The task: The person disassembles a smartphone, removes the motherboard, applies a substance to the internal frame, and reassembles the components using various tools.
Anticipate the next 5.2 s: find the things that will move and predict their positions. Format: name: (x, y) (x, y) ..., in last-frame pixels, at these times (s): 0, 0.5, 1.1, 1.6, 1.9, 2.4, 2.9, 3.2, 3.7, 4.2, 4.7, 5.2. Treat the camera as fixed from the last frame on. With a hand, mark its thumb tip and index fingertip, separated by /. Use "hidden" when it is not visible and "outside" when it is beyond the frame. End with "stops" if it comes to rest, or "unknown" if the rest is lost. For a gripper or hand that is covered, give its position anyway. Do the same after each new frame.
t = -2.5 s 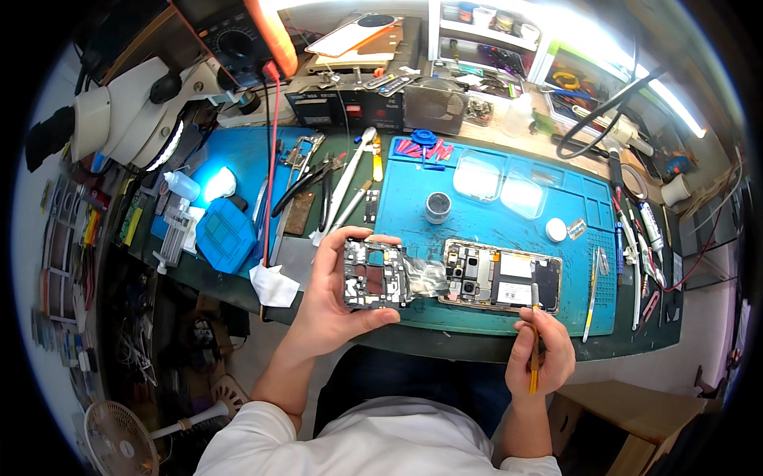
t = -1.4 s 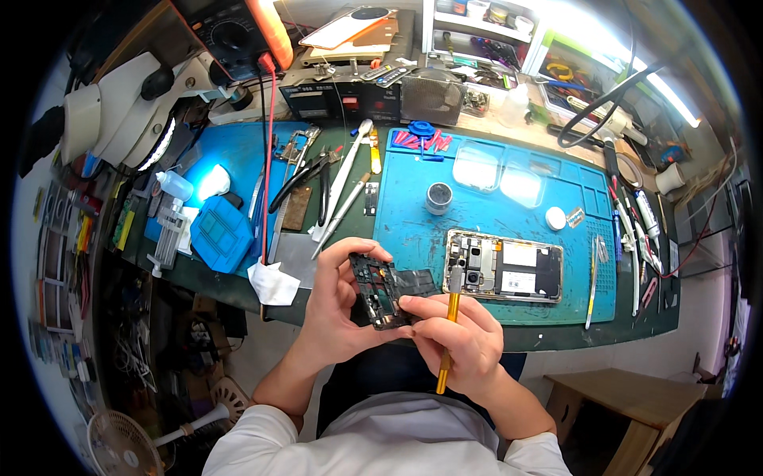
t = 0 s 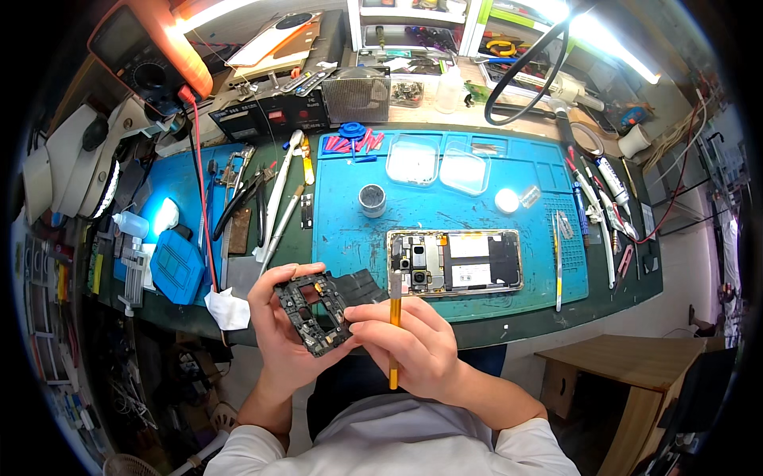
gold-handled craft knife: (395, 330) (487, 321) (472, 310) (470, 308) (471, 308) (470, 306) (472, 307) (470, 305) (478, 309) (480, 313) (463, 323) (466, 322)
right hand: (364, 342)/(357, 320) (484, 324)/(470, 290) (460, 306)/(460, 284) (457, 304)/(457, 280) (458, 305)/(458, 281) (457, 302)/(458, 277) (458, 303)/(459, 278) (453, 302)/(455, 277) (463, 302)/(463, 280) (470, 307)/(465, 286) (456, 315)/(452, 296) (457, 311)/(456, 291)

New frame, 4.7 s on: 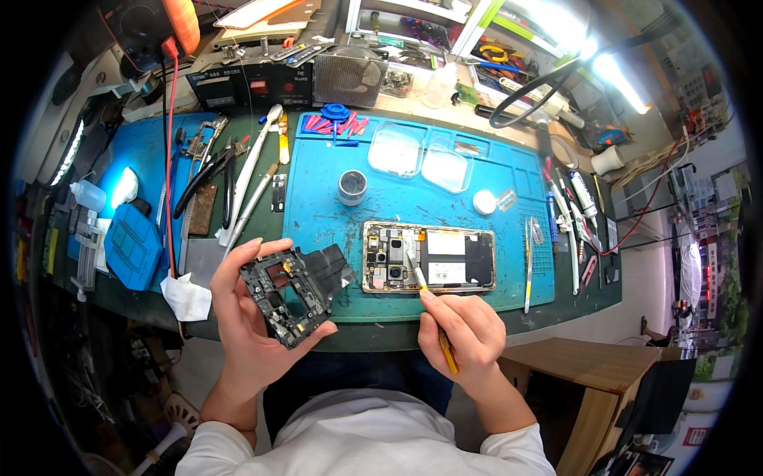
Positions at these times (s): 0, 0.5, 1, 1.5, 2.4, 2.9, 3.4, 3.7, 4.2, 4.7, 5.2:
gold-handled craft knife: (436, 321) (440, 321) (437, 314) (438, 308) (439, 318) (436, 322) (439, 322) (436, 324) (433, 311) (434, 310) (434, 301)
right hand: (428, 312)/(427, 293) (429, 309)/(432, 288) (425, 305)/(427, 285) (425, 300)/(429, 278) (425, 308)/(429, 288) (425, 311)/(427, 292) (427, 311)/(428, 293) (425, 313)/(427, 297) (421, 305)/(427, 284) (417, 304)/(426, 280) (411, 303)/(427, 274)

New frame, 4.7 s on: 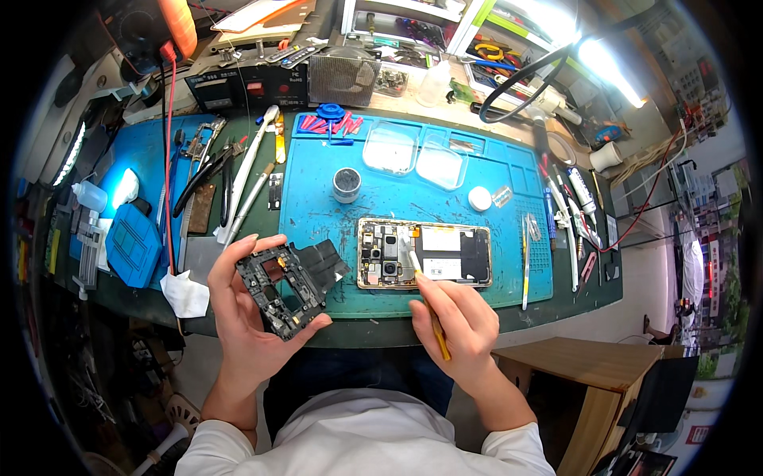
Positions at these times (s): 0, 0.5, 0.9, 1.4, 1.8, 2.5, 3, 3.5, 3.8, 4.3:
gold-handled craft knife: (429, 306) (429, 297) (429, 301) (434, 314) (436, 317) (428, 320) stops
right hand: (412, 301)/(421, 276) (406, 299)/(421, 270) (411, 299)/(421, 272) (421, 303)/(425, 282) (424, 305)/(427, 287) (417, 311)/(417, 294) stops

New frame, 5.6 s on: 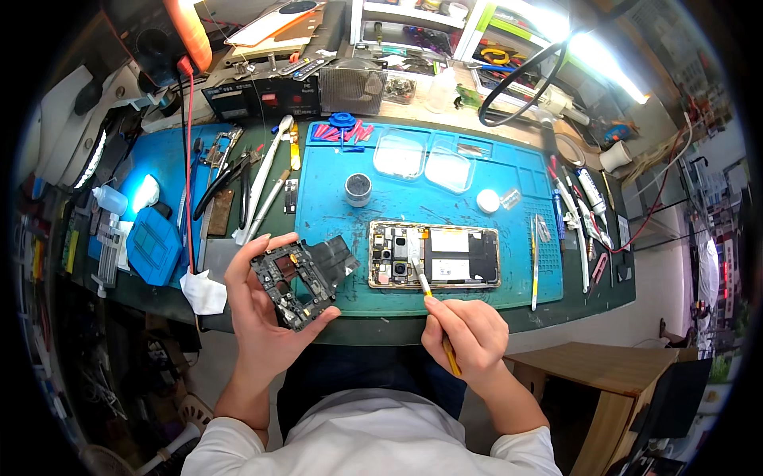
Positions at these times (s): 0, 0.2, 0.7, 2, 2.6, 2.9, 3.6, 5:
black motherboard cover with graphite flap: (300, 281) (300, 278) (301, 264) (277, 263) (292, 253) (311, 253) stops
gold-handled craft knife: (439, 324) (450, 323) (432, 319) (438, 162) (431, 212) (410, 333) (405, 330) (417, 309)
left hand: (342, 318)/(265, 234) (340, 315)/(260, 234) (330, 303)/(271, 223) (318, 289)/(239, 221) (311, 282)/(254, 215) (345, 335)/(303, 259) (412, 325)/(426, 320) (418, 312)/(428, 318)
right hand: (435, 313)/(432, 298) (442, 312)/(440, 297) (416, 325)/(417, 298) (409, 151)/(407, 161) (410, 213)/(404, 192) (419, 356)/(421, 331) (529, 261)/(540, 241) (539, 271)/(552, 258)

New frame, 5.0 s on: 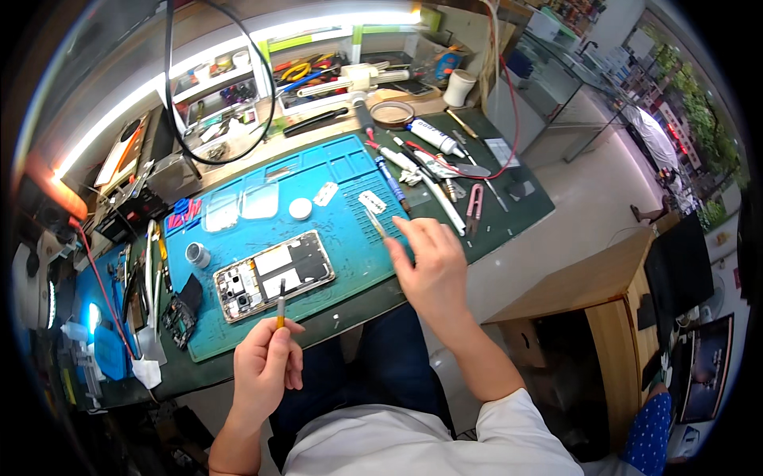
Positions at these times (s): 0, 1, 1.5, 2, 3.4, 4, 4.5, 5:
gold-handled craft knife: (280, 327) (289, 336) (290, 327) (288, 329) (324, 344) (326, 346) (325, 350) (210, 358)
black-handled craft knife: hidden hidden (446, 167) (433, 189) (351, 346) (348, 346) (353, 337) (310, 325)
left hand: (279, 329)/(298, 331) (289, 328)/(306, 332) (291, 328)/(308, 333) (291, 330)/(306, 335) (330, 342)/(329, 336) (330, 344)/(328, 337) (332, 352)/(330, 345) (209, 355)/(211, 348)
right hand: (396, 242)/(401, 223) (431, 169)/(440, 171) (439, 169)/(443, 161) (431, 181)/(429, 186) (338, 346)/(328, 327) (332, 344)/(324, 323) (338, 333)/(327, 312) (303, 322)/(279, 306)

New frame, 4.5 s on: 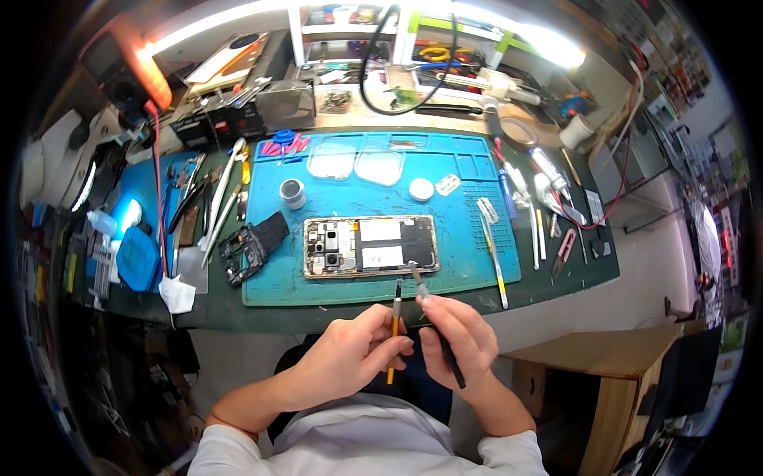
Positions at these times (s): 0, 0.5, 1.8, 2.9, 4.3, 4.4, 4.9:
gold-handled craft knife: (395, 336) (270, 306) (276, 306) (320, 314) (323, 319) stops
black-handled craft knife: (440, 333) (399, 308) (394, 307) (356, 319) (362, 324) (362, 324) (359, 318)
left hand: (403, 340)/(400, 332) (271, 304)/(273, 296) (280, 304)/(282, 298) (327, 313)/(332, 304) (345, 317)/(317, 312) stops
right hand: (422, 324)/(428, 302) (386, 301)/(374, 278) (390, 304)/(376, 284) (349, 315)/(335, 296) (355, 315)/(344, 296) stops

